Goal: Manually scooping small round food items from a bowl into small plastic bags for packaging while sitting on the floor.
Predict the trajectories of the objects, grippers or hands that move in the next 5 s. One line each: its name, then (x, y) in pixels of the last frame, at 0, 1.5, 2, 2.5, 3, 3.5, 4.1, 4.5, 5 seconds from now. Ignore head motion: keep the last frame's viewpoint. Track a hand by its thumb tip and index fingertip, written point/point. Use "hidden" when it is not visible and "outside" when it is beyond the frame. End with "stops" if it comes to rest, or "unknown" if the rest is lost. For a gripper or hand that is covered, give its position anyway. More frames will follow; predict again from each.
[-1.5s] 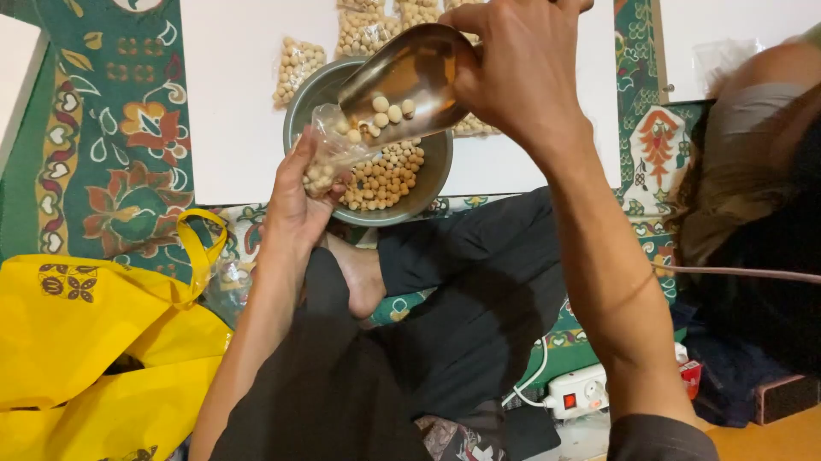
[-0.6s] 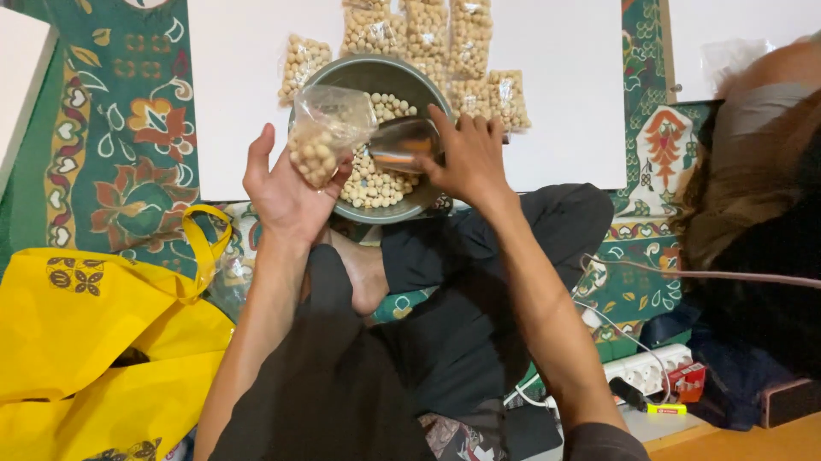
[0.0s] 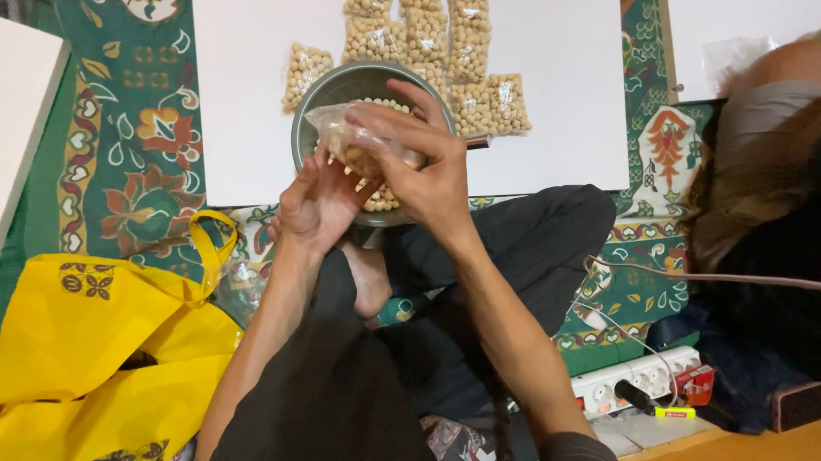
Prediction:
metal scoop: hidden (407, 142) (407, 142) (407, 142) (407, 142) (407, 142) (395, 149) (386, 153) (431, 149)
small plastic bag of round snacks: (355, 143) (349, 159) (344, 166) (349, 175) (350, 172) (348, 176) (305, 158) (301, 156) (310, 151)
left hand: (305, 155)/(339, 125) (307, 141)/(328, 141) (312, 143)/(333, 136) (312, 148)/(336, 140) (316, 153)/(336, 142) (315, 151)/(340, 143) (266, 149)/(296, 141) (263, 147)/(291, 139) (277, 145)/(299, 135)
right hand: (351, 141)/(350, 120) (351, 173)/(359, 114) (367, 169)/(374, 167) (373, 176)/(361, 161) (357, 220)/(354, 204) (374, 188)/(370, 166) (418, 148)/(433, 146) (412, 147)/(418, 146) (470, 132)/(478, 135)

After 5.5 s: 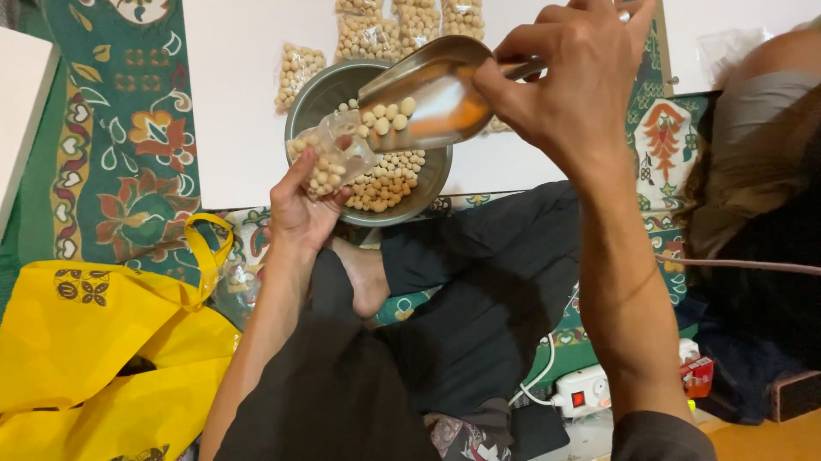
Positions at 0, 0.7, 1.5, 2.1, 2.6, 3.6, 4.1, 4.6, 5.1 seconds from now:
metal scoop: (430, 93) (402, 108) (352, 118) (413, 96) (387, 79) (353, 127) stops
small plastic bag of round snacks: (330, 155) (305, 159) (257, 148) (301, 148) (315, 151) (312, 150) (342, 159) stops
left hand: (307, 153)/(328, 133) (280, 155)/(304, 132) (232, 156)/(249, 131) (282, 150)/(302, 135) (298, 151)/(321, 125) (297, 161)/(309, 142) (297, 163)/(321, 139) (289, 149)/(327, 133) (300, 146)/(315, 134)
right hand: (475, 53)/(496, 49) (440, 87)/(463, 87) (387, 107)/(392, 95) (461, 75)/(468, 58) (447, 40)/(453, 19) (340, 197)/(365, 113) (331, 159)/(323, 147) (346, 150)/(351, 158) (345, 182)/(364, 109)

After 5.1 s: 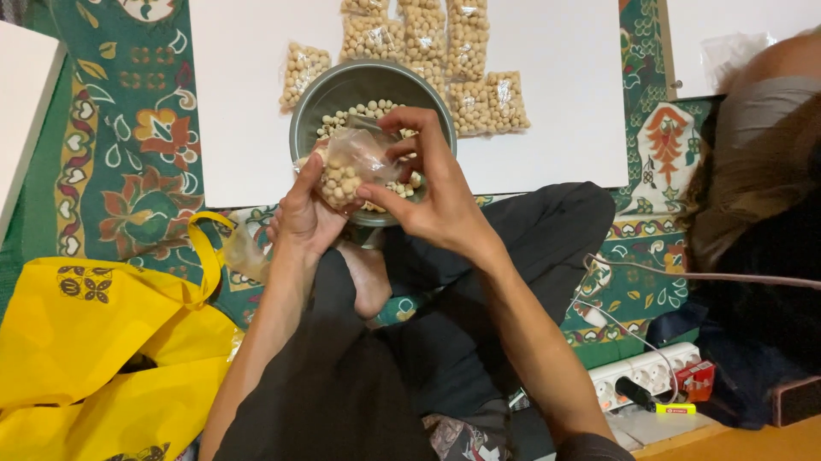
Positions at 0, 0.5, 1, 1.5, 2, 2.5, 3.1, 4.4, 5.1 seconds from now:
metal scoop: (372, 133) (372, 133) (372, 133) (372, 133) (374, 145) (364, 139) (388, 146) (429, 135) (442, 106)
small plastic bag of round snacks: (349, 168) (345, 172) (348, 181) (351, 186) (304, 165) (291, 160) (296, 160) (346, 176) (342, 170)
left hand: (312, 151)/(327, 139) (317, 156)/(329, 143) (324, 161)/(337, 148) (329, 159)/(348, 153) (261, 144)/(301, 142) (252, 143)/(286, 147) (256, 141)/(288, 138) (316, 160)/(343, 148) (307, 158)/(338, 142)
right hand: (357, 189)/(380, 117) (364, 193)/(364, 187) (383, 193)/(371, 162) (379, 192)/(359, 167) (406, 152)/(414, 128) (397, 150)/(394, 125) (438, 153)/(428, 125) (502, 123)/(481, 87) (506, 126)/(505, 77)

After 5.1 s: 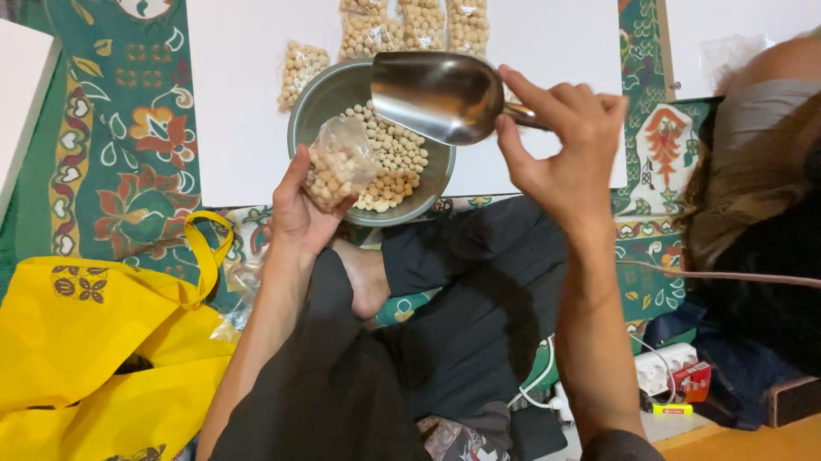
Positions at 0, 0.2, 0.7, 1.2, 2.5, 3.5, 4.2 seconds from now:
metal scoop: (439, 97) (390, 155) (374, 128) (374, 128) (374, 128) (374, 128) (373, 138)
small plastic bag of round snacks: (339, 164) (329, 168) (347, 163) (399, 129) (416, 148) (389, 163) (317, 144)
left hand: (302, 152)/(333, 136) (288, 140)/(320, 141) (311, 158)/(324, 142) (250, 138)/(251, 115) (424, 197)/(401, 83) (404, 207)/(399, 160) (356, 167)/(327, 128)
right hand: (504, 118)/(502, 68) (427, 175)/(423, 138) (328, 171)/(329, 139) (385, 104)/(385, 102) (408, 140)/(407, 141) (410, 177)/(415, 167) (403, 139)/(415, 98)

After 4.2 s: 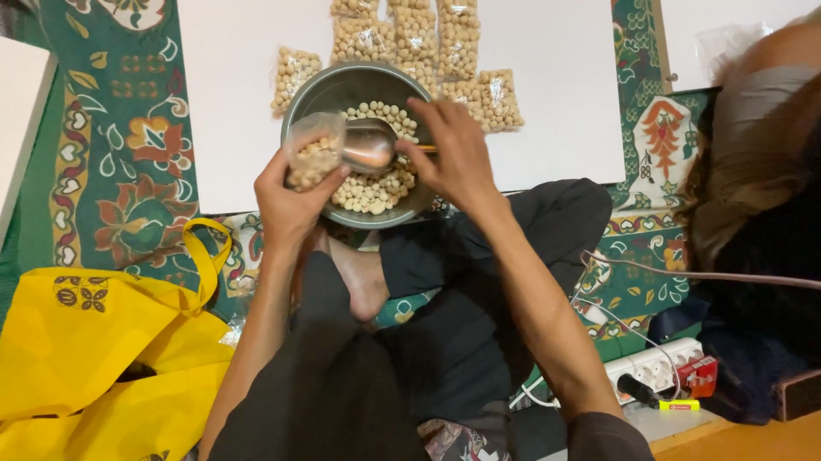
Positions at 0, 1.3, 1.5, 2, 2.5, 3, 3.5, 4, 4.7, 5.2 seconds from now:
metal scoop: (368, 145) (418, 119) (442, 117) (437, 134) (439, 136) (390, 143) (364, 143) stops
small plastic bag of round snacks: (314, 151) (307, 150) (331, 155) (339, 167) (342, 168) (314, 151) (361, 184) stops
left hand: (353, 173)/(323, 135) (346, 169)/(312, 135) (345, 179)/(324, 143) (348, 192)/(337, 146) (347, 193)/(336, 148) (360, 186)/(335, 164) (385, 233)/(371, 183) (391, 232)/(379, 210) (384, 233)/(378, 190) (382, 218)/(372, 176)
right hand: (399, 145)/(411, 104) (459, 129)/(466, 105) (497, 113)/(501, 83) (509, 97)/(509, 76) (513, 100)/(510, 81) (431, 166)/(440, 137) (364, 216)/(356, 141) (368, 196)/(354, 180) (377, 185)/(341, 166) (384, 201)/(385, 190)

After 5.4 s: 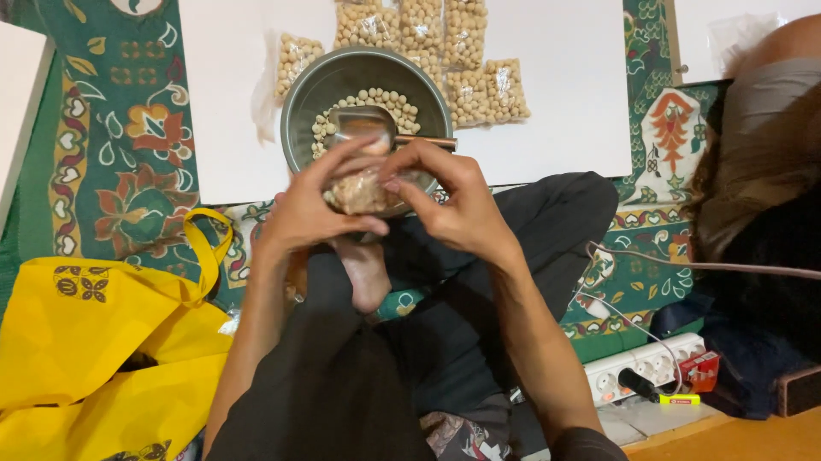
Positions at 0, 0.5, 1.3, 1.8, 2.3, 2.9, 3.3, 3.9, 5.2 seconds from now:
small plastic bag of round snacks: (362, 187) (417, 192) (425, 207) (426, 212) (429, 202) (397, 192) (389, 187) (345, 169) (344, 171)
empty clear plastic bag: (266, 96) (245, 81) (235, 210) (230, 277) (233, 287) (231, 291) stops
left hand: (390, 239)/(380, 138) (253, 136)/(253, 118) (298, 259)/(289, 248) (289, 183)/(279, 188) (267, 325)/(263, 295) (341, 262)/(323, 163) (401, 217)/(396, 170) (362, 188)/(344, 147) (362, 189)/(344, 151)
right hand: (389, 187)/(383, 177) (433, 179)/(432, 168) (434, 197)/(433, 187) (432, 200)/(430, 190) (438, 196)/(439, 186) (413, 182)/(414, 168) (430, 186)/(418, 172) (377, 169)/(358, 146) (382, 178)/(374, 174)

